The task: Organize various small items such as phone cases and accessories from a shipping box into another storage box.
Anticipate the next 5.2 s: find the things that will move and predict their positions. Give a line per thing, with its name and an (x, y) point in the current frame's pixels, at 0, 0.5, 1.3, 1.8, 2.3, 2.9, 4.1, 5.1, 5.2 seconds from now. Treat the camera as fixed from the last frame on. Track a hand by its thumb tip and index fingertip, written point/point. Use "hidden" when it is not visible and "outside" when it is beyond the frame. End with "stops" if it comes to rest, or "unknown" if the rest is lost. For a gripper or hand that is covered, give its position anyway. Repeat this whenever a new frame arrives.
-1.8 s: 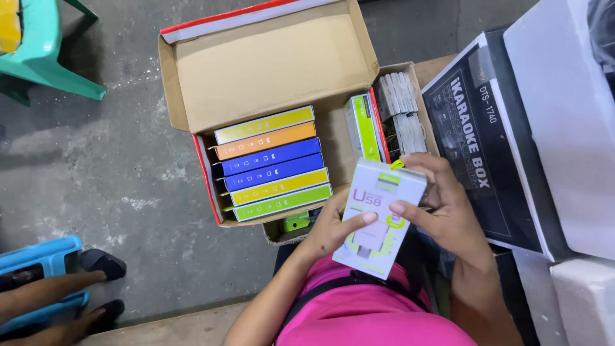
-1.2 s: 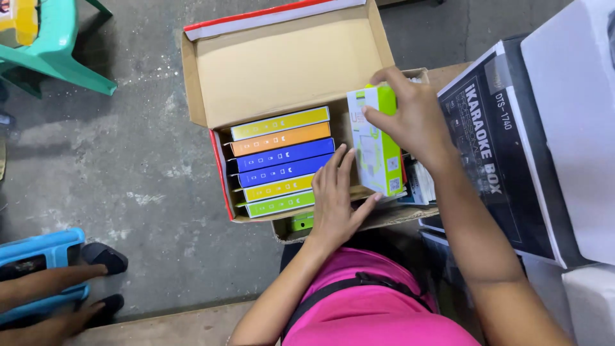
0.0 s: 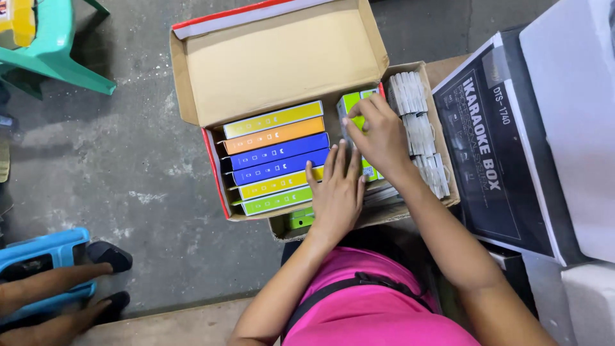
red Nike shoebox: (298, 149) (298, 149) (298, 149) (298, 149) (298, 149) (298, 149) (307, 160) (301, 157) (300, 152)
clear phone case packet with pink tag: hidden (351, 213) (343, 213) (372, 216) (352, 144) (346, 143) hidden hidden hidden
left hand: (363, 177)/(354, 149) (327, 183)/(329, 166) (353, 236)/(351, 186) (348, 210)/(348, 188) (352, 171)/(334, 132) (348, 158)/(344, 123) (206, 182)/(198, 170) (229, 204)/(225, 191) (228, 203)/(227, 185)
right hand: (347, 121)/(357, 114) (367, 215)/(363, 208) (363, 233)/(366, 225) (381, 234)/(380, 192) (358, 148)/(360, 123) (356, 151)/(362, 118) (426, 150)/(398, 143) (396, 171)/(392, 153) (395, 169)/(383, 151)

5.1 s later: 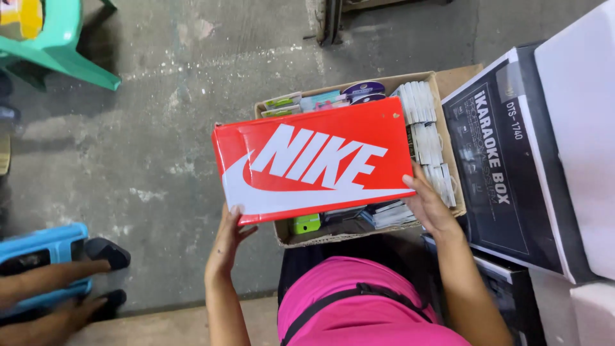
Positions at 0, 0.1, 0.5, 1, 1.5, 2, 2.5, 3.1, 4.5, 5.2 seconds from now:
red Nike shoebox: (313, 161) (312, 156) (322, 147) (503, 233) outside outside outside outside (411, 209) (411, 209)
purple and black shoebox: hidden hidden hidden outside outside outside outside outside outside (436, 293)
left hand: (237, 206)/(233, 192) (237, 205)/(235, 186) (229, 177)/(230, 153) (360, 192)/(365, 144) (481, 340)/(489, 306) (471, 309)/(470, 300) (474, 312)/(473, 303) (476, 300)/(474, 281) (441, 344)/(461, 319) (370, 290)/(455, 264)
right hand: (407, 176)/(402, 157) (406, 173)/(394, 155) (406, 199)/(405, 179) (485, 328)/(481, 296) outside outside outside outside outside (422, 338)/(448, 327)

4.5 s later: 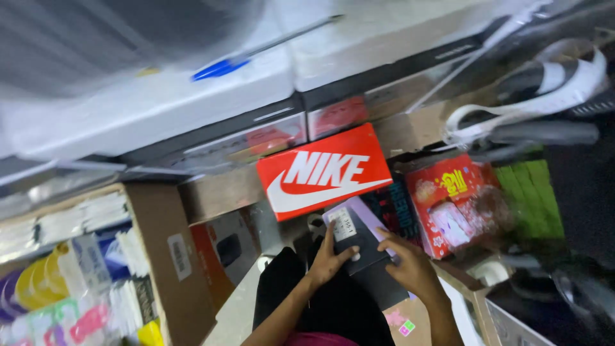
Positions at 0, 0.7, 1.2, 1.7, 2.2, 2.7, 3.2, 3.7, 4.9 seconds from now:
purple and black shoebox: (367, 248) outside outside outside outside outside outside outside outside
left hand: (356, 250)/(332, 222) outside outside outside outside outside outside outside outside
right hand: (391, 266)/(384, 252) outside outside outside outside (182, 311)/(175, 291) outside/(214, 343) outside outside

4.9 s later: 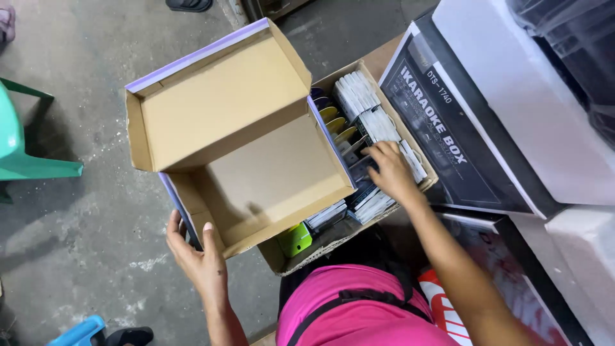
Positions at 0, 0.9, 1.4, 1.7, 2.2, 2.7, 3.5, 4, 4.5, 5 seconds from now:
purple and black shoebox: (258, 178) (265, 182) (237, 164) (227, 172) (235, 171) (240, 167) (241, 179) (246, 185) (253, 196) (251, 192)
white phone case packet with yellow triangle: hidden hidden (322, 201) (322, 201) (322, 201) (322, 201) (315, 210) (356, 188) (220, 223) (219, 223)
left hand: (206, 224)/(173, 210) (201, 241)/(195, 208) (180, 238)/(170, 212) (174, 249)/(160, 225) (181, 246)/(168, 222) (187, 241)/(173, 217) (193, 245)/(177, 220) (207, 241)/(189, 218) (224, 235)/(191, 219) (222, 236)/(192, 219)
right hand: (368, 169)/(364, 153) (388, 164)/(377, 161) (386, 172)/(379, 159) (370, 191)/(363, 184) (347, 235)/(335, 203) (338, 228)/(337, 209) (347, 221)/(341, 217) (416, 140)/(432, 131) (201, 175)/(193, 166) (197, 204)/(195, 184)

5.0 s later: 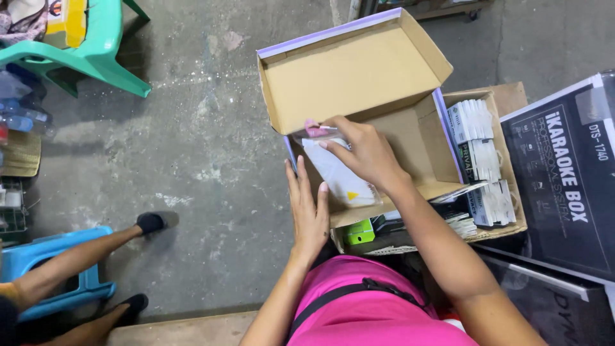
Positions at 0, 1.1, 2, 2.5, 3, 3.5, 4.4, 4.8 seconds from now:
purple and black shoebox: (373, 156) (373, 150) (370, 153) (373, 155) (386, 156) stops
white phone case packet with yellow triangle: (338, 171) (331, 197) (377, 140) (338, 163) (334, 172) (335, 168) (317, 162) (315, 179)
left hand: (323, 186)/(298, 158) (340, 210)/(303, 159) (320, 186)/(297, 159) (312, 178)/(287, 145) (307, 143)/(316, 137) (285, 156)/(287, 118) (284, 156)/(285, 119) (285, 153)/(292, 119)
right hand: (322, 145)/(326, 126) (301, 127)/(313, 103) (383, 154)/(396, 116) (346, 171)/(348, 135) (339, 179)/(348, 126) (338, 169)/(340, 137) (320, 171)/(319, 140) (310, 162)/(319, 140)

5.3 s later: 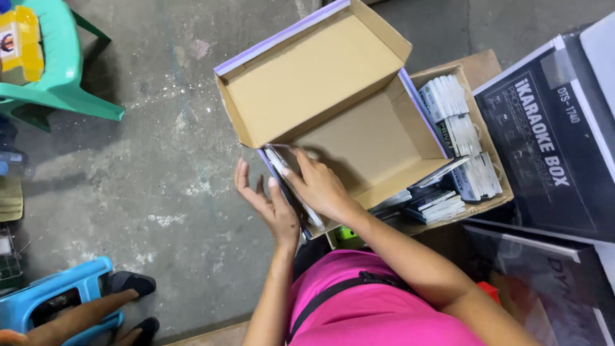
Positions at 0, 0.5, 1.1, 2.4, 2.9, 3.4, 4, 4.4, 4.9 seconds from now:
purple and black shoebox: (354, 152) (354, 148) (342, 140) (221, 153) (232, 150) (242, 144) (245, 141) (249, 139) (262, 132)
white phone case packet with yellow triangle: (294, 187) (284, 175) (277, 180) (196, 217) (203, 215) (211, 207) (214, 201) (215, 200) (221, 192)
bunch of bagged phone cases: hidden hidden hidden (369, 157) (367, 158) (374, 171) (418, 156) (447, 115) (461, 144)
left hand: (270, 179)/(247, 163) (280, 185)/(264, 167) (264, 180)/(251, 163) (177, 229)/(166, 213) (186, 225)/(178, 208) (191, 219)/(186, 202) (195, 212)/(189, 195) (194, 209)/(187, 192) (199, 199)/(192, 181)
right hand: (287, 168)/(296, 151) (293, 185)/(296, 172) (477, 128)/(475, 122) (382, 175)/(378, 159) (380, 162)/(374, 154) (381, 168)/(374, 162) (463, 151)/(463, 143) (519, 116)/(531, 119) (490, 188)/(503, 175)

